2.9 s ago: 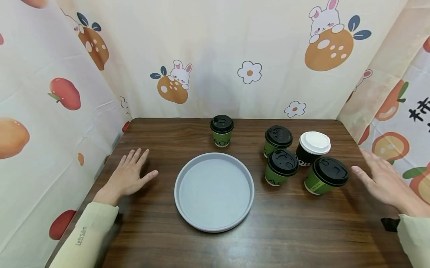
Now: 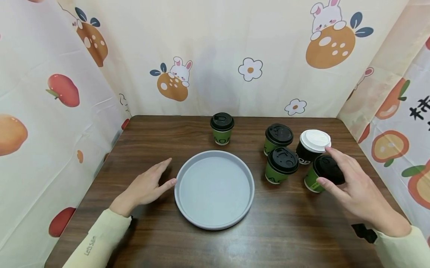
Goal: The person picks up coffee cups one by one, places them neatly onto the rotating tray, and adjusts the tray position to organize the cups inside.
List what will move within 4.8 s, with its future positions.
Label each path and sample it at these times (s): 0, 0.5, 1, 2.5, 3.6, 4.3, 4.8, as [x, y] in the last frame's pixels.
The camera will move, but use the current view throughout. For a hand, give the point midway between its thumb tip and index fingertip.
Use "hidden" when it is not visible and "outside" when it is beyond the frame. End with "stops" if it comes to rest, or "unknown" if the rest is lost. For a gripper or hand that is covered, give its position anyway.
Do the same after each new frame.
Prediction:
right hand: [324, 166] [317, 171] [310, 174] [294, 180] [288, 173] [283, 170] [281, 169]

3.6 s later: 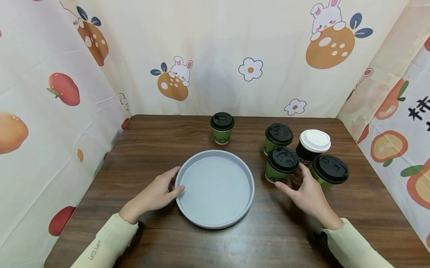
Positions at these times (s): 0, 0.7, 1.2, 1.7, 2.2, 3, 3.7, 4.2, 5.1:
green coffee cup with black lid: [281, 165] [281, 165] [280, 164] [281, 164] [280, 165] [278, 163] [272, 162] [262, 165] [243, 175]
right hand: [288, 173] [282, 170] [281, 168] [279, 167] [279, 168] [277, 166] [270, 166] [259, 170] [240, 180]

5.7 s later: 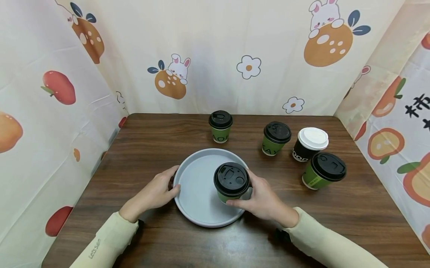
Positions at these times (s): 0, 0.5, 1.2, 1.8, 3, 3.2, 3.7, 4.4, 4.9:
green coffee cup with black lid: [231, 183] [223, 190] [216, 197] [213, 201] stops
right hand: [229, 188] [221, 195] [214, 202] [211, 209] [211, 210] [211, 210] [219, 206] [232, 194] [239, 178]

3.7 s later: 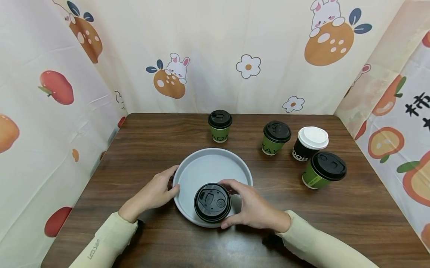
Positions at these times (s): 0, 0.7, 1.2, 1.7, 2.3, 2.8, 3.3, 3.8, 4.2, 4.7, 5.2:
right hand: [218, 206] [232, 194] [239, 178] [242, 169] [244, 164] [243, 164] [242, 163] [240, 162] stops

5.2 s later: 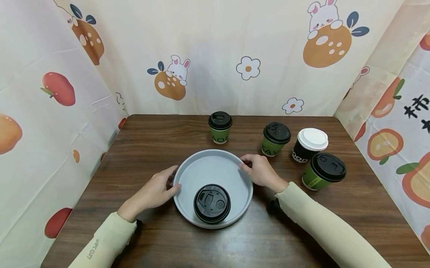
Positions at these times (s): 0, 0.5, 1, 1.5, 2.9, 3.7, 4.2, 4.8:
green coffee cup with black lid: [212, 204] [211, 204] [209, 204] [207, 203] [200, 201] [194, 199] [191, 197] [191, 196]
right hand: [239, 165] [239, 164] [240, 166] [242, 168] [246, 176] [250, 184] stops

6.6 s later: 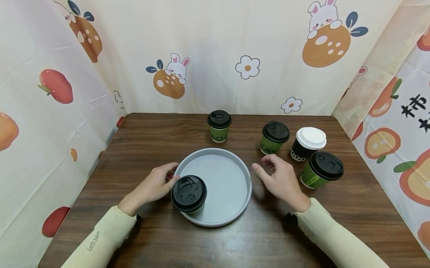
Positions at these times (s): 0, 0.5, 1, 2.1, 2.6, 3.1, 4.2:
right hand: [258, 164] [266, 157] [278, 151] [277, 144] [276, 142] [275, 140] [268, 141]

